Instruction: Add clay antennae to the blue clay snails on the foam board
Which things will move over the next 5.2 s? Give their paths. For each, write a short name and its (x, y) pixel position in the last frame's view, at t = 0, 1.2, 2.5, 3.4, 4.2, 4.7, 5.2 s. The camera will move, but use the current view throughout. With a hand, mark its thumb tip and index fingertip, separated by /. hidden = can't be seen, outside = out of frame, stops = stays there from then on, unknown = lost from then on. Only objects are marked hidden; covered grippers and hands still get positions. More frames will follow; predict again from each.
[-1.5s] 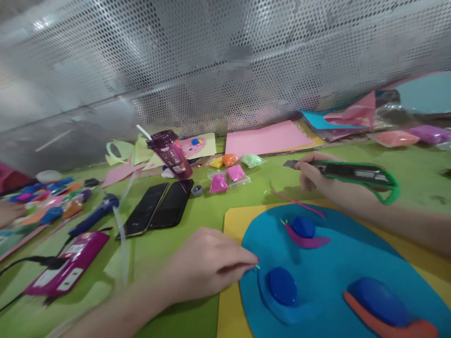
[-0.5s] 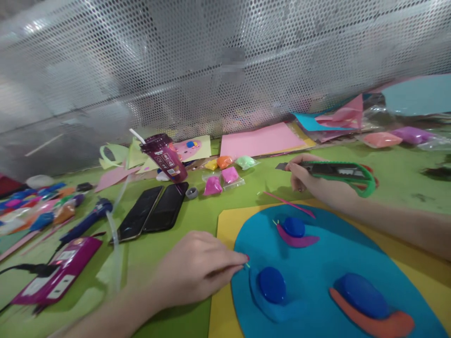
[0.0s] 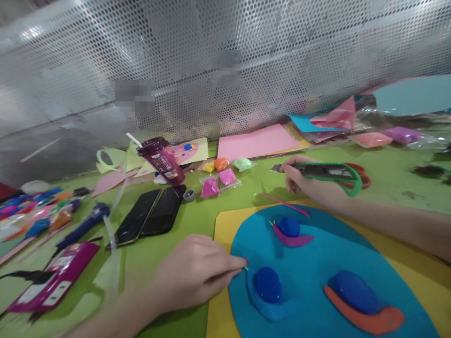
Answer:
green utility knife: (321, 173) (320, 174) (310, 181) (310, 187) hidden hidden hidden
left hand: (209, 268)/(221, 265) (207, 269)/(216, 269) (206, 273)/(218, 266) (206, 277)/(221, 268) (203, 267)/(218, 255) stops
right hand: (253, 167)/(256, 172) (252, 168)/(255, 173) (261, 180)/(257, 180) (274, 174)/(255, 178) (255, 188)/(225, 189) (261, 190)/(227, 192) (263, 191)/(232, 192)

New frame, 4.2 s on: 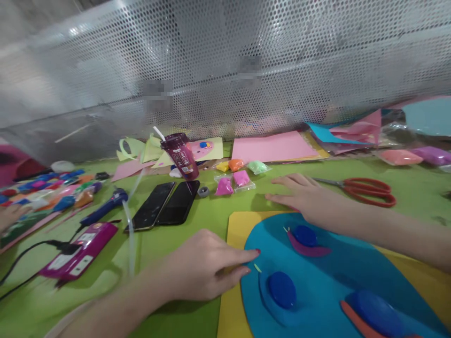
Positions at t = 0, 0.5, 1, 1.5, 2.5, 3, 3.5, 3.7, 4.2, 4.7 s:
left hand: (217, 267)/(231, 258) (217, 265)/(231, 255) (217, 265)/(231, 256) (217, 264)/(230, 257) (219, 267)/(230, 265) (219, 275)/(229, 275) (220, 276)/(229, 278) (220, 277)/(230, 278) (218, 282)/(231, 282) (218, 289)/(234, 288)
right hand: (270, 196)/(239, 194) (276, 199)/(241, 197) (278, 201)/(245, 197) (275, 202)/(246, 200) (254, 235)/(245, 235) (244, 261)/(242, 259) (243, 264)/(246, 262) (242, 264)/(242, 263) (244, 272)/(243, 272) (243, 270)/(243, 273)

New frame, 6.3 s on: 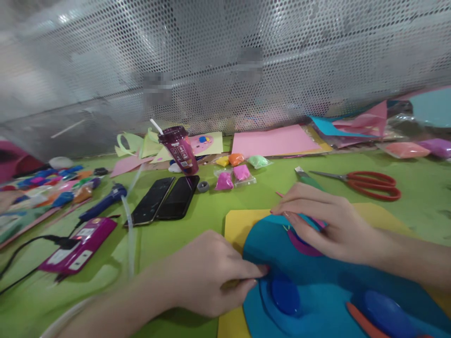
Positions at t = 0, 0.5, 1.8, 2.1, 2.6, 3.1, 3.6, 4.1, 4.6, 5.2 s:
small bit of light green clay: hidden hidden hidden (308, 218) (303, 209) (294, 197) (296, 199) (291, 196) (290, 196) (293, 203)
left hand: (224, 280)/(240, 279) (220, 276)/(242, 265) (270, 218)/(235, 167) (275, 223)/(229, 166) (272, 213)/(254, 181) (261, 197)/(269, 204) (264, 196)/(270, 205) (260, 192)/(258, 206) (259, 194)/(259, 204) (262, 201)/(253, 207)
right hand: (263, 214)/(247, 217) (273, 185)/(276, 186) (259, 209)/(251, 207) (265, 217)/(253, 212) (261, 201)/(262, 209) (261, 198)/(252, 195) (263, 200)/(262, 203) (262, 194)/(265, 199) (268, 194)/(255, 200) (267, 197)/(262, 202)

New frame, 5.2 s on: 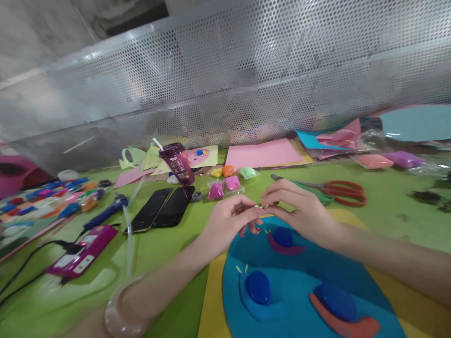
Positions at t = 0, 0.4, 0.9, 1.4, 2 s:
left hand: (235, 206)/(230, 212) (235, 204)/(233, 218) (234, 202)/(229, 209) (233, 212)/(226, 216) (237, 222)/(232, 227)
right hand: (239, 202)/(235, 207) (239, 209)/(234, 211) (237, 206)/(238, 208) (246, 190)/(246, 191) (277, 203)/(248, 193)

